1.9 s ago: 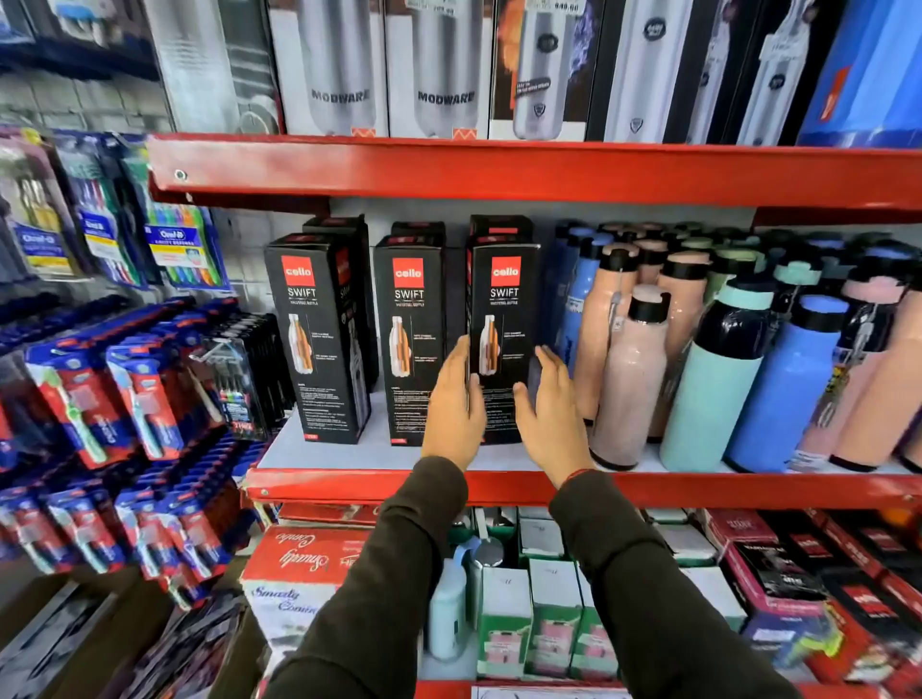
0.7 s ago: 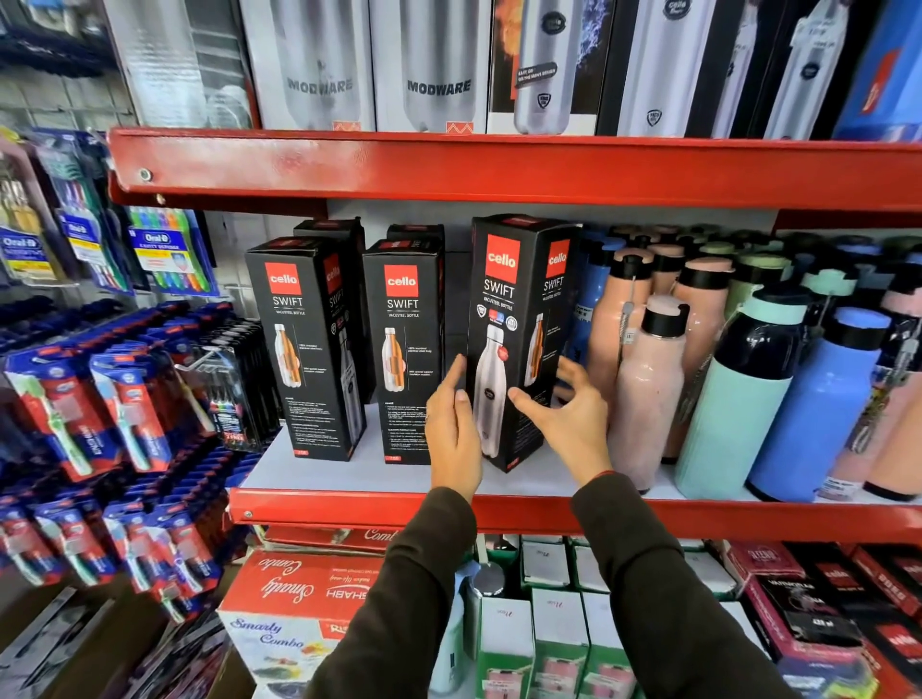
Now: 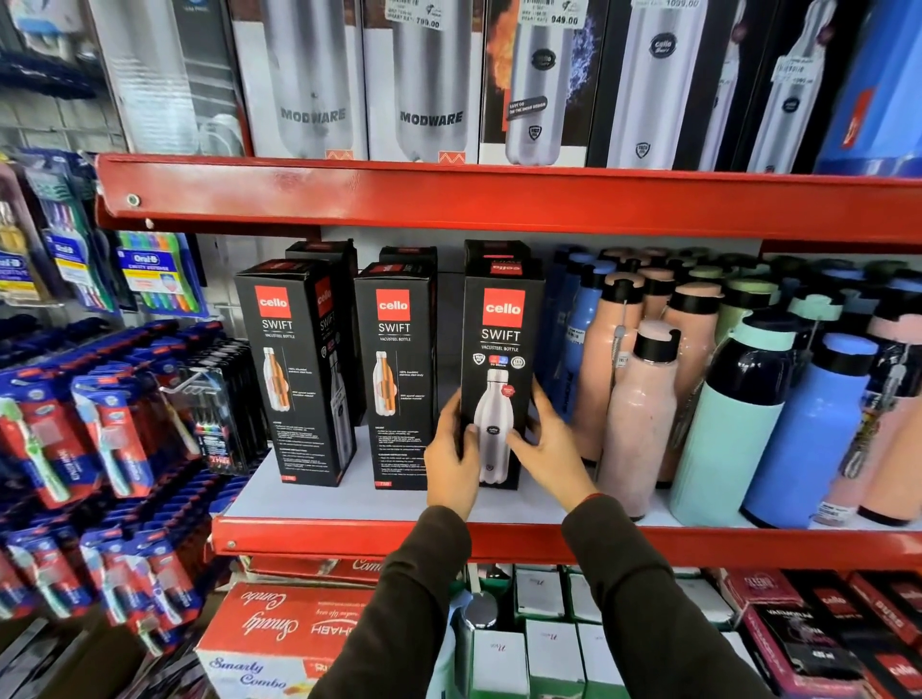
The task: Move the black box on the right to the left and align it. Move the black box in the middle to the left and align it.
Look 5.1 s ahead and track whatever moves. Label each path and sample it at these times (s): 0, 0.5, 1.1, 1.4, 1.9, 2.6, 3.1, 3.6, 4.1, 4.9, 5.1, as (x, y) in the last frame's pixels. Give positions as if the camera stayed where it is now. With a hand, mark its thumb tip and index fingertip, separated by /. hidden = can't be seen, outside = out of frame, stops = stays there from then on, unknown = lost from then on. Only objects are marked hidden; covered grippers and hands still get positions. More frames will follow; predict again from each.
left hand: (470, 429)/(461, 391) (472, 445)/(466, 395) (475, 441)/(446, 390) (428, 427)/(405, 385) (343, 419)/(375, 411) (338, 424)/(346, 402) (359, 430)/(359, 408) (369, 439)/(369, 409) (373, 443)/(361, 408) (244, 411)/(282, 399) (219, 415)/(272, 407)
right hand: (507, 432)/(525, 369) (519, 430)/(527, 374) (521, 438)/(535, 411) (482, 423)/(488, 403) (420, 449)/(427, 412) (377, 440)/(426, 403) (404, 432)/(426, 379) (419, 439)/(434, 389) (418, 435)/(434, 393) (316, 455)/(329, 403) (287, 458)/(323, 409)

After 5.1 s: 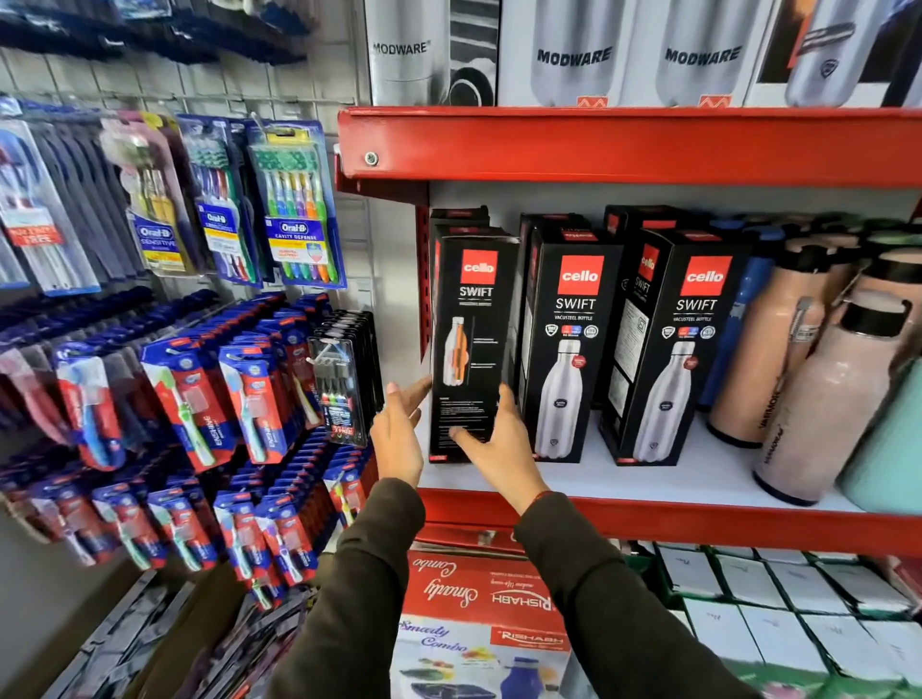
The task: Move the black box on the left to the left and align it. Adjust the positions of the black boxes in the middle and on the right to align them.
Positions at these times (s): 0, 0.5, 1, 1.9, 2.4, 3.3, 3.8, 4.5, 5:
black Cello Swift bottle box: (566, 347) (566, 347) (566, 347) (566, 347) (566, 347) (566, 347) (562, 347) (572, 367) (582, 367)
black Cello Swift bottle box: (470, 346) (462, 341) (453, 340) (454, 350) (449, 365) stops
left hand: (392, 386)/(435, 380) (400, 380)/(404, 360) (416, 387)/(425, 366) (426, 395)/(429, 381) (422, 421)/(424, 403) (510, 429)/(514, 394) (532, 390)/(524, 376) (539, 419)/(525, 403) (550, 428)/(534, 409)
right hand: (453, 431)/(481, 382) (433, 419)/(477, 369) (468, 413)/(488, 355) (479, 404)/(487, 376) (477, 429)/(485, 398) (588, 413)/(606, 382) (588, 407)/(588, 393) (602, 437)/(600, 419) (618, 447)/(613, 423)

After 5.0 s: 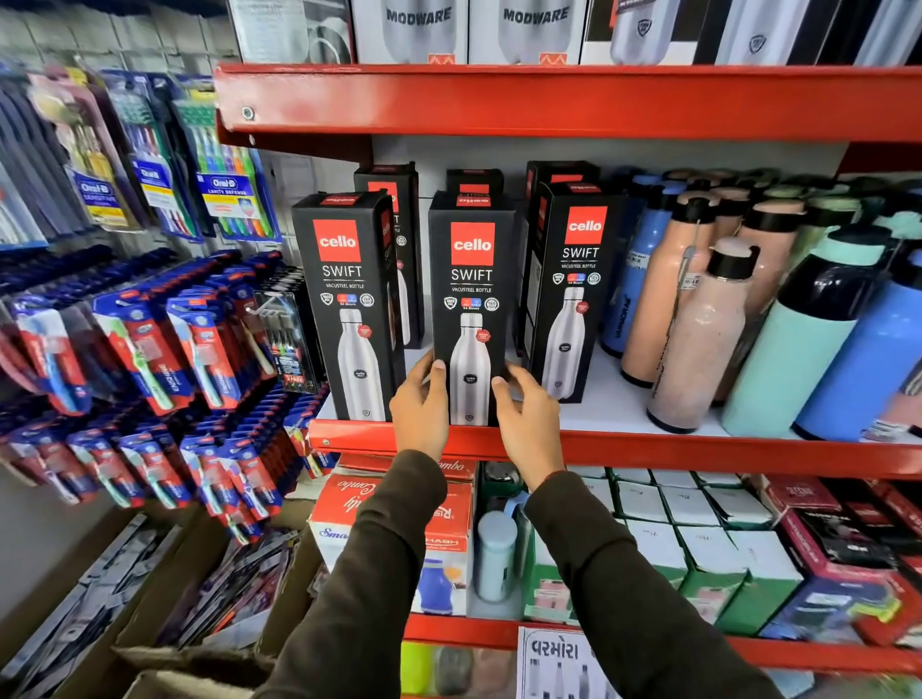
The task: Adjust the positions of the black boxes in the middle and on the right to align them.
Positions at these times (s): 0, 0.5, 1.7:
black Cello Swift bottle box: (568, 294) (568, 294) (574, 318)
left hand: (438, 364)/(432, 350) (517, 363)/(511, 325) (537, 372)/(529, 362)
right hand: (500, 381)/(503, 362) (590, 364)/(620, 337) (599, 381)/(604, 356)

